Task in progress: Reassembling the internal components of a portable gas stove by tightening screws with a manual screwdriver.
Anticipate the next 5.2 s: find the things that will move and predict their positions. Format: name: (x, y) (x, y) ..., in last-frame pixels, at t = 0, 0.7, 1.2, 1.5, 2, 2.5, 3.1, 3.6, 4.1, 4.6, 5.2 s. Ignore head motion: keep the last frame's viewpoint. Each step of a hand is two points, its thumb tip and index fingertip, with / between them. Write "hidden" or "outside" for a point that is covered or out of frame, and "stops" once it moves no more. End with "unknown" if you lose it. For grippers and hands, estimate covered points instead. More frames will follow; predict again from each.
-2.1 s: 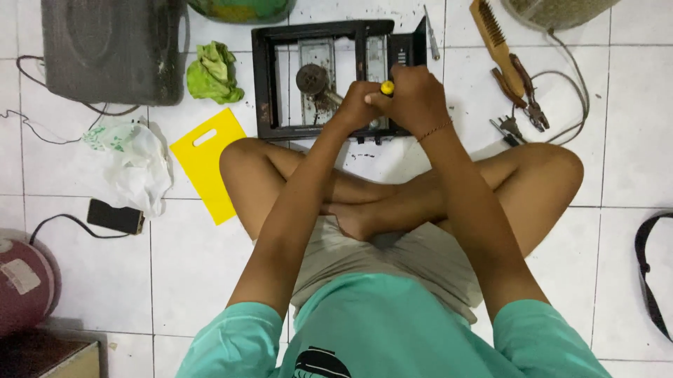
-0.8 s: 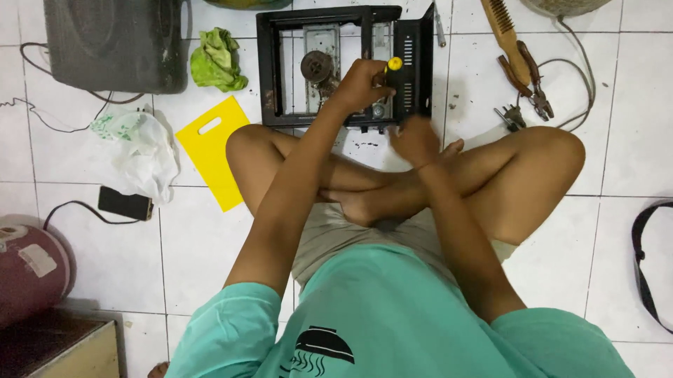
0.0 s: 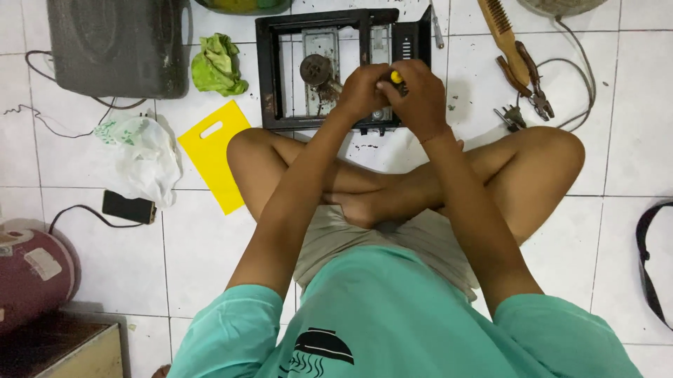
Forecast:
yellow and dark green screwdriver: (394, 80) (385, 87) (408, 83) (397, 90) (351, 80) (329, 140) (330, 141) (358, 87) (403, 91) (398, 96) (398, 98)
left hand: (386, 97)/(390, 83) (398, 105)/(386, 89) (393, 109)/(410, 67) (403, 108)/(400, 86) (377, 80)/(354, 70) (333, 134)/(322, 132) (340, 136)/(330, 127) (374, 98)/(366, 82) (365, 137)/(376, 114) stops
right hand: (383, 86)/(392, 69) (389, 110)/(391, 114) (388, 113)/(396, 105) (391, 113)/(391, 118) (388, 108)/(393, 116) (389, 101)/(395, 101) (441, 108)/(444, 105) (372, 103)/(370, 68) (403, 93)/(407, 74) (394, 99)/(405, 76) (394, 105)/(400, 76)

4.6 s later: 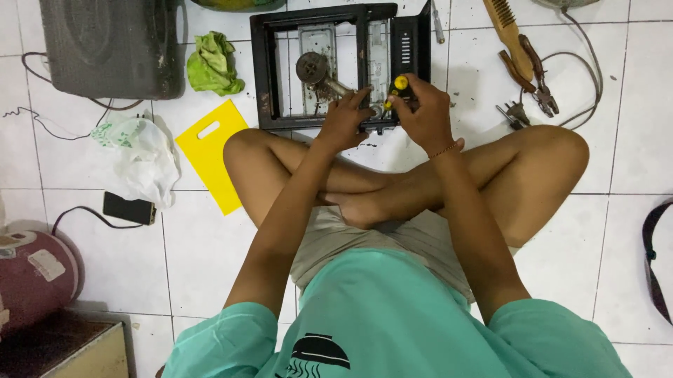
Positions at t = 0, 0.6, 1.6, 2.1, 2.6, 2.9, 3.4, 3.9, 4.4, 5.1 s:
yellow and dark green screwdriver: (394, 94) (394, 97) (383, 102) (398, 109) (404, 118) (404, 119) (399, 112) (389, 105) (384, 101) (387, 106)
left hand: (367, 135)/(374, 114) (367, 134)/(375, 114) (385, 125)/(383, 105) (344, 128)/(350, 117) (346, 131)/(351, 123) (346, 129)/(350, 121) (346, 128)/(353, 116) (369, 124)/(372, 97) (380, 117)/(381, 113) (388, 118)/(401, 100)
right hand: (391, 98)/(402, 74) (390, 104)/(396, 75) (378, 107)/(369, 78) (388, 120)/(395, 90) (395, 123)/(405, 100) (397, 123)/(406, 99) (386, 116)/(404, 92) (387, 104)/(395, 78) (371, 109)/(390, 95) (399, 109)/(382, 101)

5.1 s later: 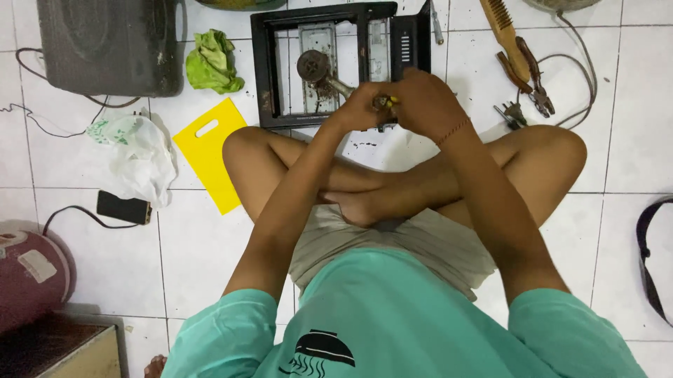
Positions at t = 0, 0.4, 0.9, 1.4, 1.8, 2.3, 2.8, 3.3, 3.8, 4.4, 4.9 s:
yellow and dark green screwdriver: (389, 102) (392, 91) (391, 88) (391, 91) (378, 93) (393, 92) (388, 88) (368, 80) (348, 84) (343, 88) (337, 86)
left hand: (390, 114)/(403, 96) (387, 107)/(401, 88) (388, 112)/(387, 96) (385, 108)/(392, 98) (385, 108)/(388, 91) (389, 112)/(403, 83) (386, 107)/(391, 86) (380, 90)/(375, 66) (366, 93)/(356, 80) (358, 98)/(347, 84) (351, 97)/(339, 83)
right hand: (401, 104)/(384, 97) (402, 96)/(378, 81) (396, 92)/(406, 88) (401, 99)/(383, 86) (389, 110)/(395, 89) (394, 105)/(388, 85) (404, 109)/(396, 97) (389, 103)/(394, 104) (384, 113)/(394, 106) (385, 113)/(405, 101) (397, 95)/(400, 98)

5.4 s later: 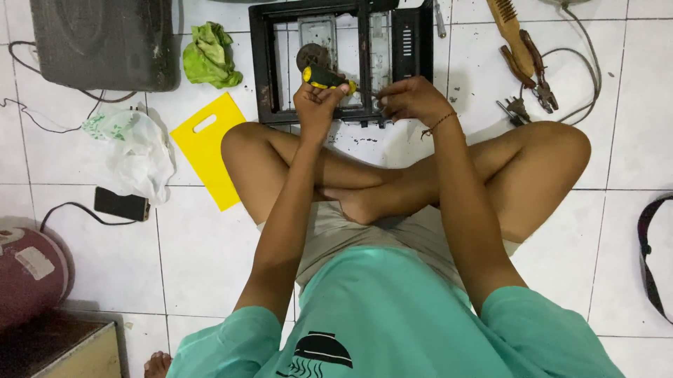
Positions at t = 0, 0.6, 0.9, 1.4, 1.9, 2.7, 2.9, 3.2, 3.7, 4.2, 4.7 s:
yellow and dark green screwdriver: (331, 81) (341, 78) (353, 69) (391, 67) (396, 71) (397, 69) (394, 72) stops
left hand: (345, 88)/(332, 76) (354, 88)/(345, 79) (366, 82)/(358, 66) (380, 86)/(386, 65) (353, 116)/(351, 102) (355, 117)/(351, 106) (355, 119)/(351, 106) (357, 107)/(357, 86) (377, 93)/(381, 85) (377, 94)/(393, 70) (383, 94)/(381, 90)
right hand: (383, 103)/(379, 94) (441, 105)/(444, 100) (441, 104)/(440, 103) (384, 82)/(391, 51) (391, 73)/(400, 52) (391, 72)/(402, 52) (381, 75)/(401, 56) (379, 85)/(391, 61) (374, 90)/(392, 53) (389, 83)/(393, 71) (376, 78)/(408, 81)

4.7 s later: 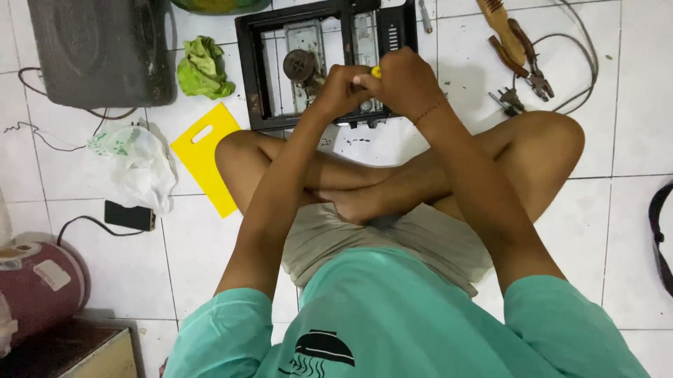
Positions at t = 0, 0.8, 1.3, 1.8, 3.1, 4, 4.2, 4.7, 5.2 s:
yellow and dark green screwdriver: (374, 73) (371, 72) (372, 76) (369, 83) (369, 89) (366, 77) (367, 77) (351, 72) (307, 130)
left hand: (370, 96)/(367, 92) (364, 96)/(368, 83) (369, 97)/(365, 89) (364, 102)/(372, 86) (378, 106)/(377, 96) (369, 95)/(369, 78) (372, 96)/(367, 80) (374, 90)/(363, 76) (321, 124)/(308, 115)
right hand: (360, 80)/(393, 81) (364, 80)/(388, 82) (359, 86)/(392, 80) (360, 85)/(388, 83) (385, 100)/(379, 93) (373, 106)/(375, 112) (370, 104)/(378, 115) (367, 98)/(376, 109) (365, 102)/(362, 98)

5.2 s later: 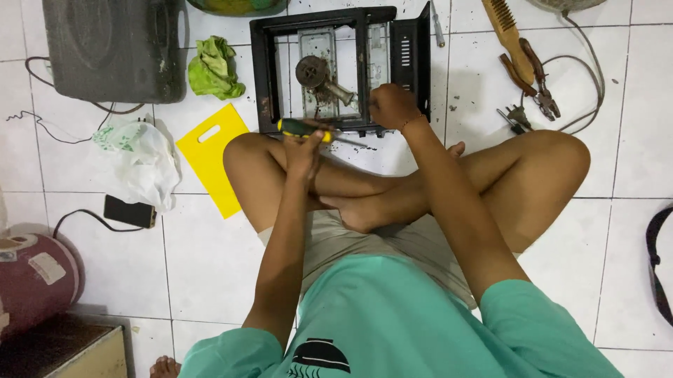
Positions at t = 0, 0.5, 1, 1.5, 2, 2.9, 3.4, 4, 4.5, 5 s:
yellow and dark green screwdriver: (316, 132) (315, 138) (314, 136) (318, 137) (315, 123) (395, 99) (386, 101) (381, 102) (386, 98) (385, 106)
left hand: (330, 127)/(317, 117) (323, 124)/(314, 131) (320, 129)/(317, 125) (322, 132)/(317, 124) (331, 124)/(321, 114) (350, 135)/(357, 117) (347, 136)/(356, 115) (366, 124)/(374, 97) (378, 116)/(383, 103) (376, 122)/(376, 114)
right hand: (374, 107)/(371, 103) (442, 111)/(449, 105) (451, 107)/(460, 101) (390, 109)/(388, 101) (388, 107)/(387, 97) (394, 99)/(402, 75) (382, 108)/(384, 82) (378, 113)/(376, 83) (378, 106)/(388, 94) (387, 126)/(381, 92)

